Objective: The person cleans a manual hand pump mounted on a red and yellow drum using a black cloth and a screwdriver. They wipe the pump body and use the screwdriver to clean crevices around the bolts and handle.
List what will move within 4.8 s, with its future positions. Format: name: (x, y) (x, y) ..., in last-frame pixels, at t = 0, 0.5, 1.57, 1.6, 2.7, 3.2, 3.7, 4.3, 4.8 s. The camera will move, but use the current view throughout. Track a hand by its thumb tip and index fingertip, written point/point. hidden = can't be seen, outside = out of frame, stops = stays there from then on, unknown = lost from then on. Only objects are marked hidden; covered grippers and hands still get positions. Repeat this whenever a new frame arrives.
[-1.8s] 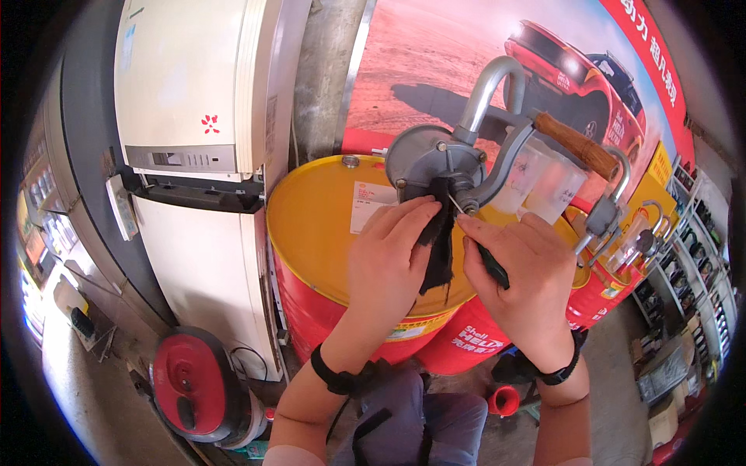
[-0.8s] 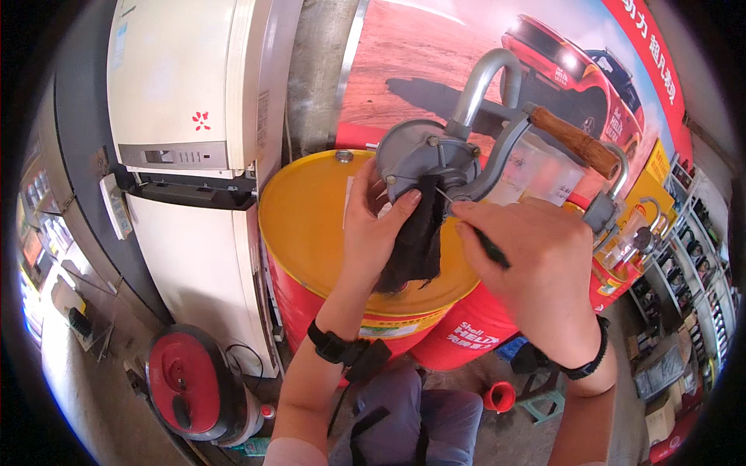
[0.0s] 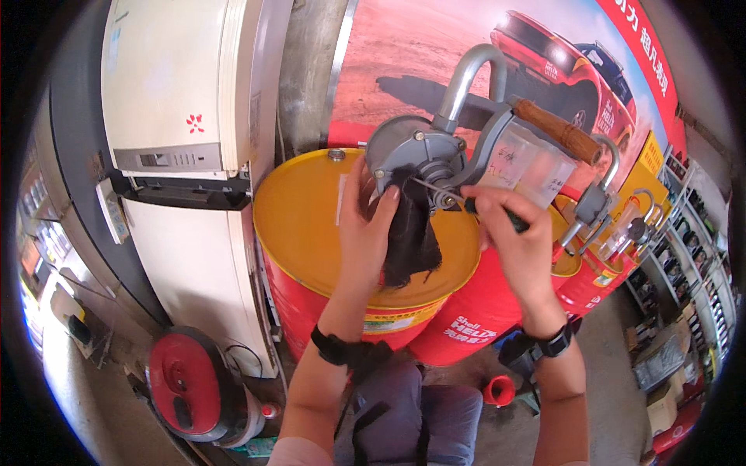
black cloth: (409, 231) (401, 274) (406, 230) (406, 232) (409, 248) (470, 261) (461, 284) (474, 280) (421, 258)
screwdriver with green and black handle: (472, 205) (464, 299) hidden hidden (431, 301) (482, 305) (491, 298) (494, 282) (434, 256)
left hand: (398, 194)/(365, 159) (392, 261)/(390, 245) (395, 266)/(401, 229) (395, 266)/(401, 228) (407, 268)/(398, 231) (438, 310)/(452, 262) (425, 311)/(447, 279) (390, 171)/(367, 124) (370, 162)/(352, 130)
right hand: (478, 206)/(466, 200) (459, 306)/(459, 289) (384, 285)/(407, 244) (384, 284)/(406, 244) (420, 311)/(422, 281) (457, 310)/(478, 279) (474, 301)/(483, 277) (483, 284)/(486, 269) (427, 259)/(433, 244)

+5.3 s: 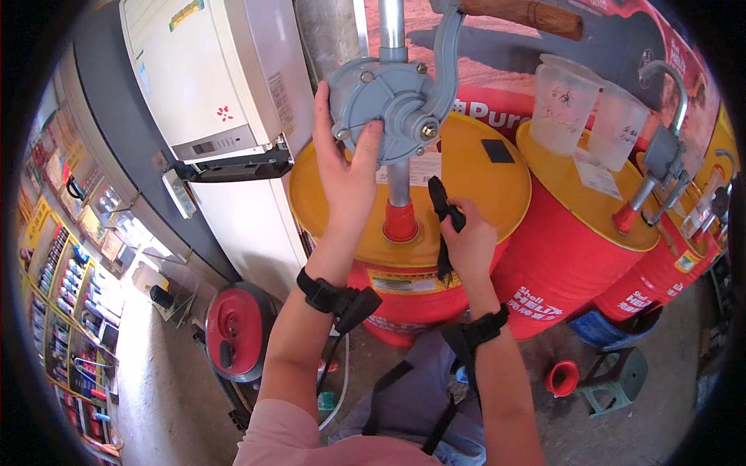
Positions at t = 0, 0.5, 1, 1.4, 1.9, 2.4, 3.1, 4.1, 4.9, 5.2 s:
black cloth: (442, 224) (444, 223) (446, 220) (424, 219) (413, 201) (403, 198) (389, 207) (405, 204) (430, 223) (422, 218)
screwdriver with green and black handle: (453, 213) (455, 213) (460, 215) (441, 244) (429, 231) (422, 224) (410, 238) (428, 234) (463, 223) (457, 223)
left hand: (377, 124)/(322, 86) (388, 149)/(324, 107) (374, 194)/(355, 167) (376, 200)/(372, 184) (377, 201)/(377, 192) stops
right hand: (448, 217)/(454, 202) (450, 217)/(455, 202) (453, 220)/(459, 203) (438, 245)/(438, 225) (420, 224)/(423, 208) (411, 222)/(419, 203) (404, 234)/(407, 209) (419, 229)/(425, 208) (441, 226)/(445, 207) (435, 218)/(435, 207)

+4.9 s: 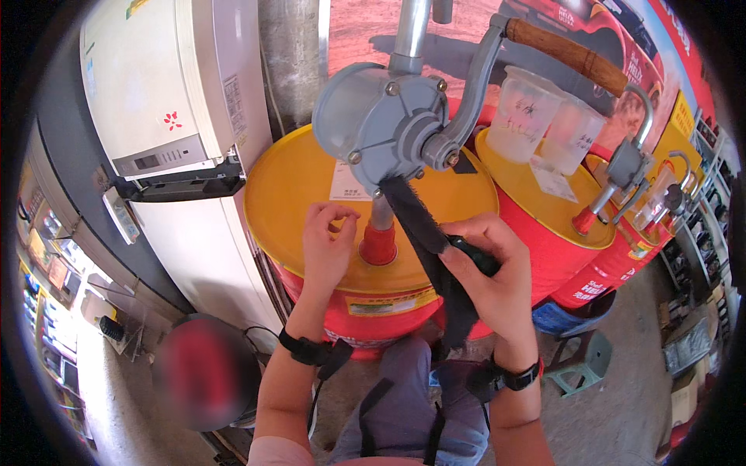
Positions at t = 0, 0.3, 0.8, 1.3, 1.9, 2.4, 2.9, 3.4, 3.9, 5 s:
black cloth: (431, 250) (422, 245) (426, 245) (420, 236) (435, 251) (428, 252) (413, 220) (441, 229) (413, 262) (405, 348)
screwdriver with green and black handle: (466, 249) (459, 248) hidden hidden (475, 262) (461, 271) (452, 272) (445, 273) (437, 274) (440, 369)
left hand: (350, 219)/(353, 214) (348, 218)/(350, 215) (348, 220)/(352, 215) (349, 221)/(352, 216) (351, 220)/(353, 216) (350, 220)/(353, 216) (349, 221)/(352, 216) (349, 220)/(352, 215) (349, 220)/(352, 216) (405, 326)/(409, 319)
right hand: (443, 253)/(447, 233) (436, 245)/(433, 232) (437, 235)/(432, 227) (442, 227)/(438, 217) (455, 255)/(448, 242) (448, 266)/(447, 244) (430, 246)/(431, 210) (444, 239)/(454, 207) (433, 272)/(432, 243) (422, 370)/(416, 345)

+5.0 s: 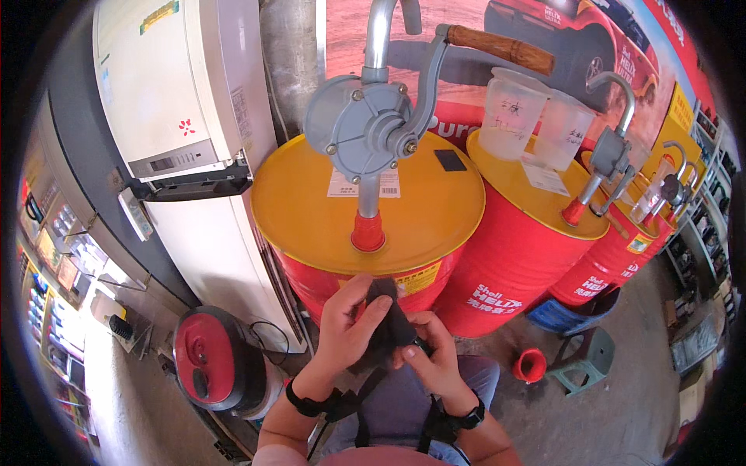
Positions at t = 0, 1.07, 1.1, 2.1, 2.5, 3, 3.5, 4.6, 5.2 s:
black cloth: (388, 323) (397, 325) (396, 326) (389, 337) (407, 333) (400, 310) (389, 339) (413, 146) (395, 140)
screwdriver with green and black handle: (422, 345) (443, 351) (442, 351) (429, 359) (438, 356) (429, 343) (438, 358) (466, 180) (444, 150)
left hand: (386, 300)/(390, 294) (392, 313)/(390, 294) (392, 314)/(390, 293) (397, 321)/(400, 312) (400, 320)/(407, 309) (391, 303)/(389, 284) (380, 310)/(378, 304) (379, 169)/(319, 136) (384, 168)/(345, 147)
right hand: (404, 345)/(400, 323) (419, 347)/(423, 349) (419, 348)/(422, 350) (408, 353)/(415, 358) (418, 344)/(415, 357) (403, 332)/(410, 342) (416, 351)/(450, 301) (456, 173)/(437, 139) (440, 171)/(422, 138)

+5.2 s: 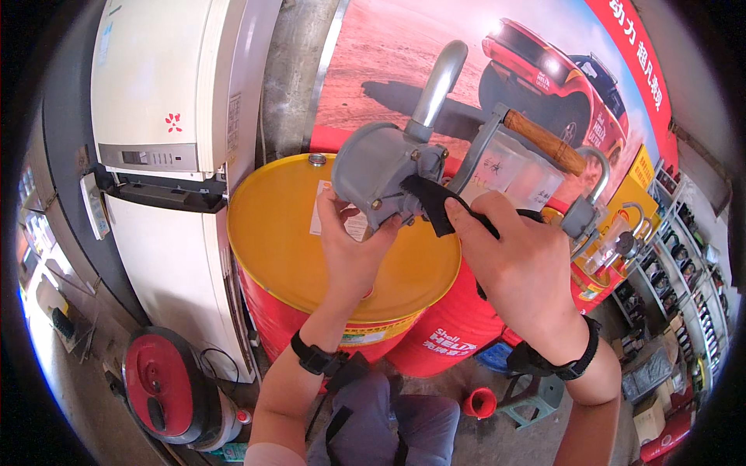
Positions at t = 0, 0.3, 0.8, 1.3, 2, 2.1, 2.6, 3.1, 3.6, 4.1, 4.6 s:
black cloth: (436, 204) (440, 215) (428, 215) (427, 204) (437, 204) (433, 223) (469, 257) (434, 328) (430, 360) (414, 352) (409, 340)
screwdriver with green and black handle: (483, 223) (483, 219) hidden hidden hidden (466, 226) (475, 276) (479, 313) (461, 351) (464, 358) (479, 365)
right hand: (474, 241)/(464, 208) (473, 239)/(461, 208) (458, 258)/(460, 246) (477, 240)/(466, 221) (482, 240)/(481, 230) (474, 246)/(467, 231) (467, 221)/(454, 207) (478, 320)/(471, 299) (463, 345)/(451, 332) (464, 356)/(451, 347) (466, 366)/(469, 350)

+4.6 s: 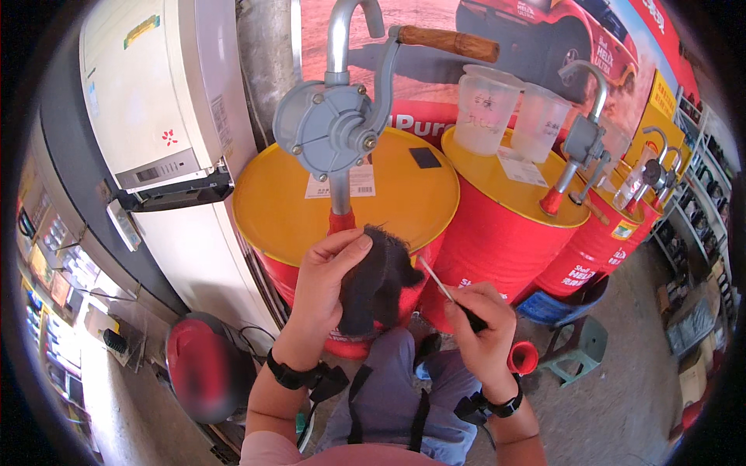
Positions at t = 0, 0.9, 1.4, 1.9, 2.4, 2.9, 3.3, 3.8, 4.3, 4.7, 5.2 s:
black cloth: (377, 280) (387, 296) (410, 273) (408, 231) (387, 162) (398, 170) (382, 188) (397, 170) (399, 166) (364, 160) (368, 175)
screwdriver with green and black handle: (459, 306) (427, 317) (419, 313) (443, 246) (411, 140) (404, 132) (396, 145) (408, 127) (422, 137) hidden hidden
left hand: (364, 241)/(369, 231) (375, 276)/(394, 257) (409, 274)/(416, 259) (384, 230)/(348, 194) (353, 165)/(313, 136) (352, 166)/(316, 143) stops
right hand: (445, 308)/(445, 289) (411, 312)/(410, 306) (394, 309)/(419, 262) (411, 237)/(417, 224) (388, 141)/(386, 133) (384, 134)/(386, 123) (369, 154)/(378, 143) (381, 132)/(387, 121) (397, 139)/(393, 129) (393, 153)/(403, 151) (390, 174)/(375, 152)

